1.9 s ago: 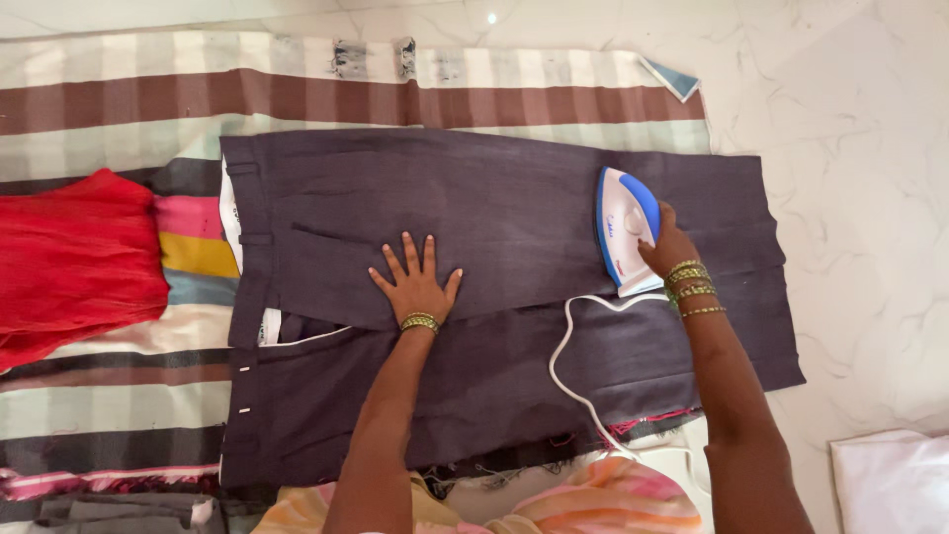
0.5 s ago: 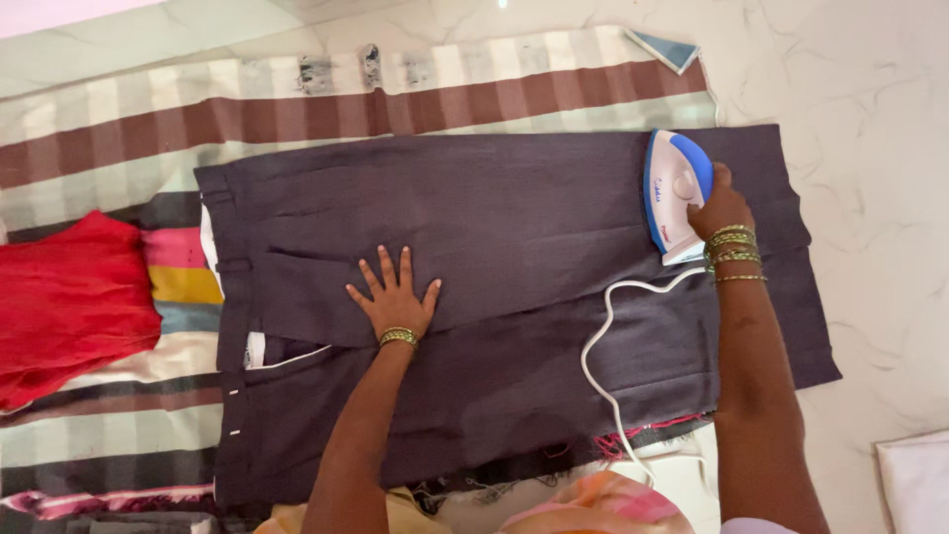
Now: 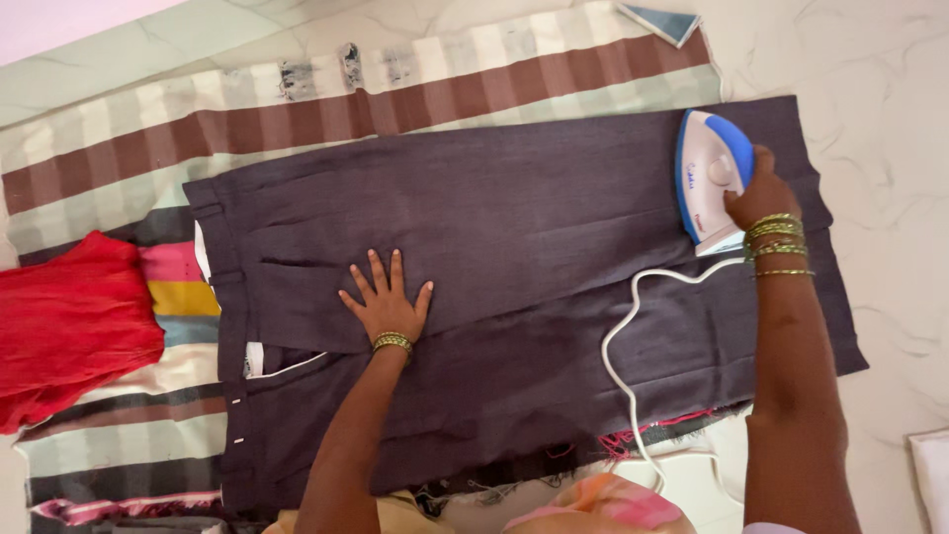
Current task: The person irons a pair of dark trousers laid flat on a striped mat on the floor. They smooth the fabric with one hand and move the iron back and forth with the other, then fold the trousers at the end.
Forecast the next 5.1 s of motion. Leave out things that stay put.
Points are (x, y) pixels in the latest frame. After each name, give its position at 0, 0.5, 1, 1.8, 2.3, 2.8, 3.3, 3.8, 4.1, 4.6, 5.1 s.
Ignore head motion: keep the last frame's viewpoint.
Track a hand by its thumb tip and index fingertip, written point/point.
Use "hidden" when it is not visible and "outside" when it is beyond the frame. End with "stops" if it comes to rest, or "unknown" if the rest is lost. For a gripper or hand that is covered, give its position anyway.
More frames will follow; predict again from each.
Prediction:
blue and white iron: (713, 179) (770, 179) (780, 169) (781, 210) (795, 183) (750, 215) (731, 194) (717, 205) (731, 212) outside (772, 364)
right hand: (729, 193)/(761, 147) (786, 194)/(826, 152) (796, 184)/(834, 142) (791, 224)/(836, 180) (799, 205)/(851, 160) (755, 231)/(810, 183) (736, 210)/(783, 161) (722, 223)/(768, 171) (742, 229)/(782, 178) outside (782, 385)/(828, 362)

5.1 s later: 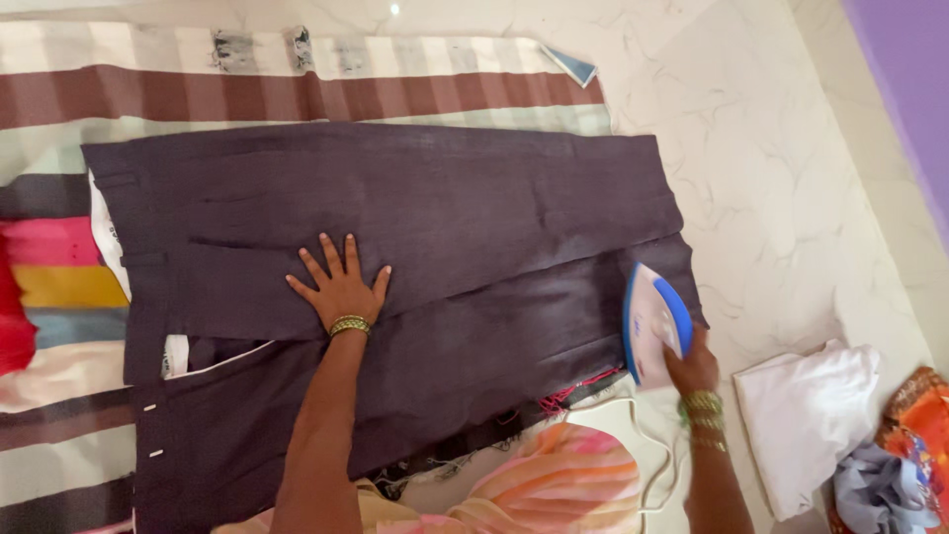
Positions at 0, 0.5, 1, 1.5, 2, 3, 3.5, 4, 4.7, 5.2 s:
blue and white iron: (655, 326) (646, 275) (675, 246) (660, 259) (648, 261) (618, 264) (610, 235) (585, 242) (556, 250) (525, 269)
left hand: (386, 267)/(346, 234) (388, 268)/(348, 235) (388, 266)/(348, 235) (388, 267)/(347, 235) (389, 268)/(349, 235) (389, 267)/(350, 234) (391, 270)/(352, 237) (389, 269)/(350, 236) (300, 294)/(256, 268) (263, 341)/(218, 319)
right hand: (664, 342)/(691, 321) (654, 289)/(682, 269) (683, 258)/(710, 239) (670, 273)/(693, 250) (662, 278)/(683, 252) (632, 285)/(652, 256) (622, 253)/(641, 225) (600, 262)/(618, 233) (567, 263)/(587, 236) (536, 286)/(557, 256)

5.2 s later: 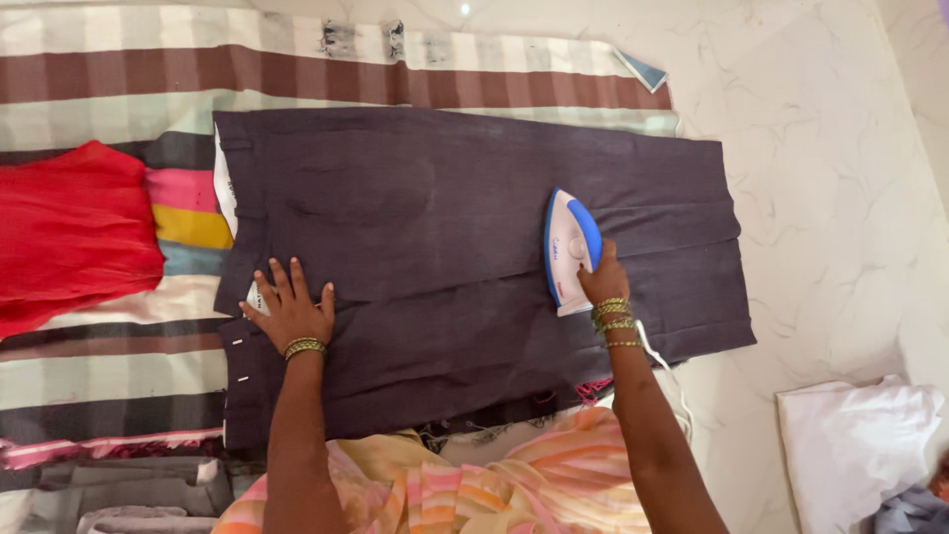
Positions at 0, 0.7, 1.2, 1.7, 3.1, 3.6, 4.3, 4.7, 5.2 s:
blue and white iron: (571, 251) (543, 223) (508, 253) (460, 247) (375, 239) (343, 172) (310, 218) (287, 166) (296, 188)
left hand: (326, 285)/(290, 260) (324, 283)/(288, 258) (321, 285)/(286, 260) (319, 285)/(282, 260) (309, 289)/(270, 264) (308, 290)/(266, 264) (305, 293)/(265, 268) stops
right hand: (580, 268)/(603, 242) (553, 237)/(574, 211) (517, 271)/(539, 245) (469, 262)/(491, 236) (385, 251)/(402, 223) (354, 186)/(369, 151) (329, 231)/(338, 195) (306, 172)/(308, 135) (313, 191)/(317, 157)

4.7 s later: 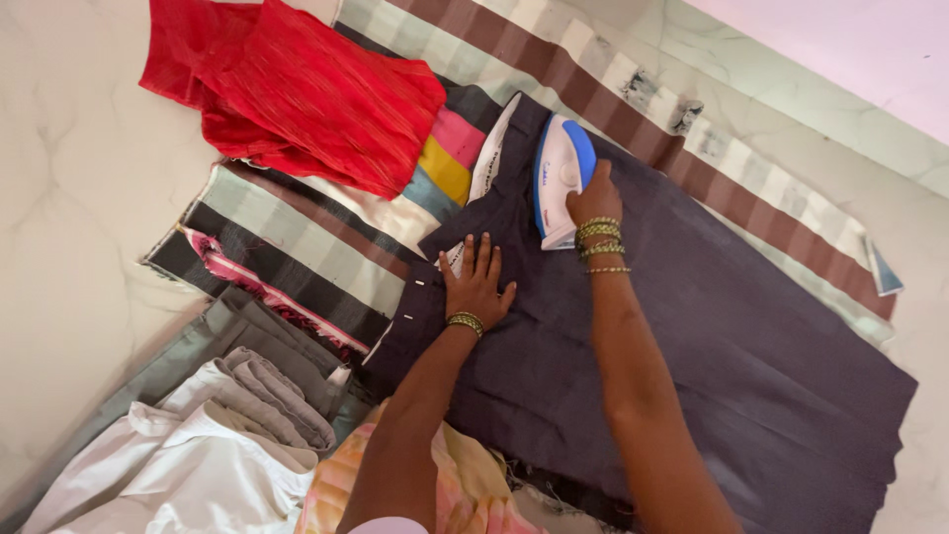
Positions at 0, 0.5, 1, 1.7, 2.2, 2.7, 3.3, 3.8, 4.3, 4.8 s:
blue and white iron: (562, 179) (555, 199) (541, 264) (494, 357) (470, 358) (501, 417) (577, 509) outside (618, 518) outside
left hand: (512, 284)/(495, 247) (510, 287)/(497, 243) (491, 288)/(501, 256) (428, 343)/(406, 295) (417, 318)/(410, 311) (493, 399)/(471, 363) (479, 473)/(491, 421) (482, 507)/(502, 440) (485, 500)/(505, 432) (477, 493)/(501, 427)
right hand: (574, 192)/(597, 166) (568, 209)/(589, 185) (548, 278)/(578, 257) (506, 380)/(528, 353) (492, 378)/(503, 349) (518, 433)/(525, 399) (608, 533)/(607, 496) outside outside/(652, 520) outside

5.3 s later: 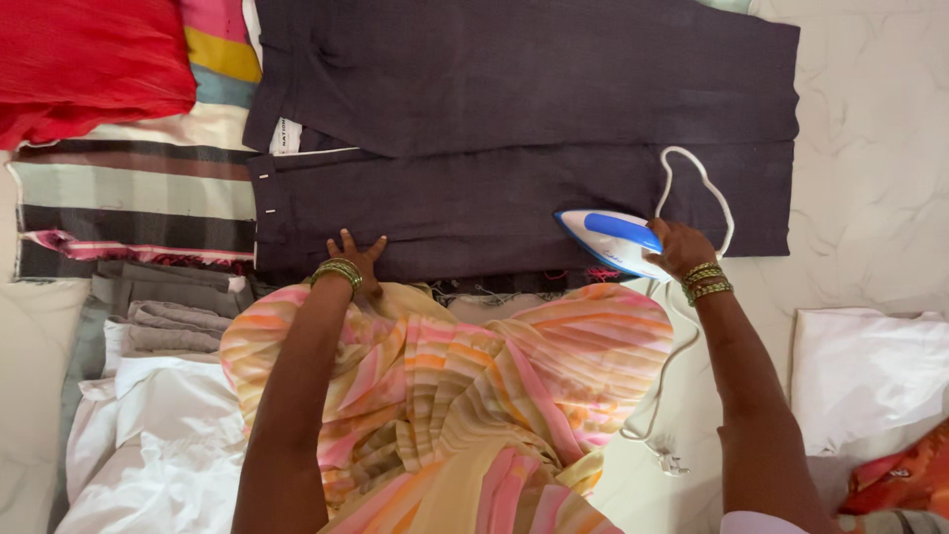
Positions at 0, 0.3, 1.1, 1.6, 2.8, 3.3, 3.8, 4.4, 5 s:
blue and white iron: (615, 242) (648, 227) (729, 206) (770, 195) (774, 213) (760, 223) (724, 239) (725, 204) (716, 191)
right hand: (644, 256)/(650, 232) (658, 254)/(685, 226) (718, 232)/(766, 220) (753, 208)/(814, 210) (762, 232)/(807, 229) (745, 242)/(795, 235) (726, 256)/(755, 248) (733, 218)/(759, 211) (729, 210)/(747, 201)

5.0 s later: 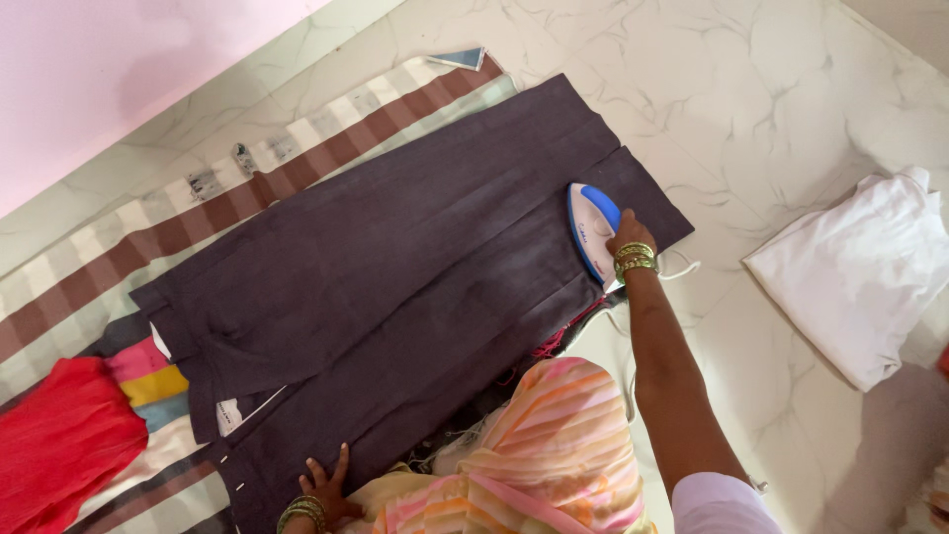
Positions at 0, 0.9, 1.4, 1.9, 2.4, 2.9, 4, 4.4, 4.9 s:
blue and white iron: (595, 231) (565, 272) (557, 276) (553, 255) (545, 268) (536, 298) (486, 312) (481, 301) (461, 260)
right hand: (616, 239)/(624, 224) (582, 280)/(593, 260) (575, 284)/(586, 264) (567, 261)/(578, 240) (560, 275)/(572, 252) (557, 303)/(564, 280) (490, 323)/(511, 304) (483, 305)/(505, 292) (461, 265)/(483, 250)

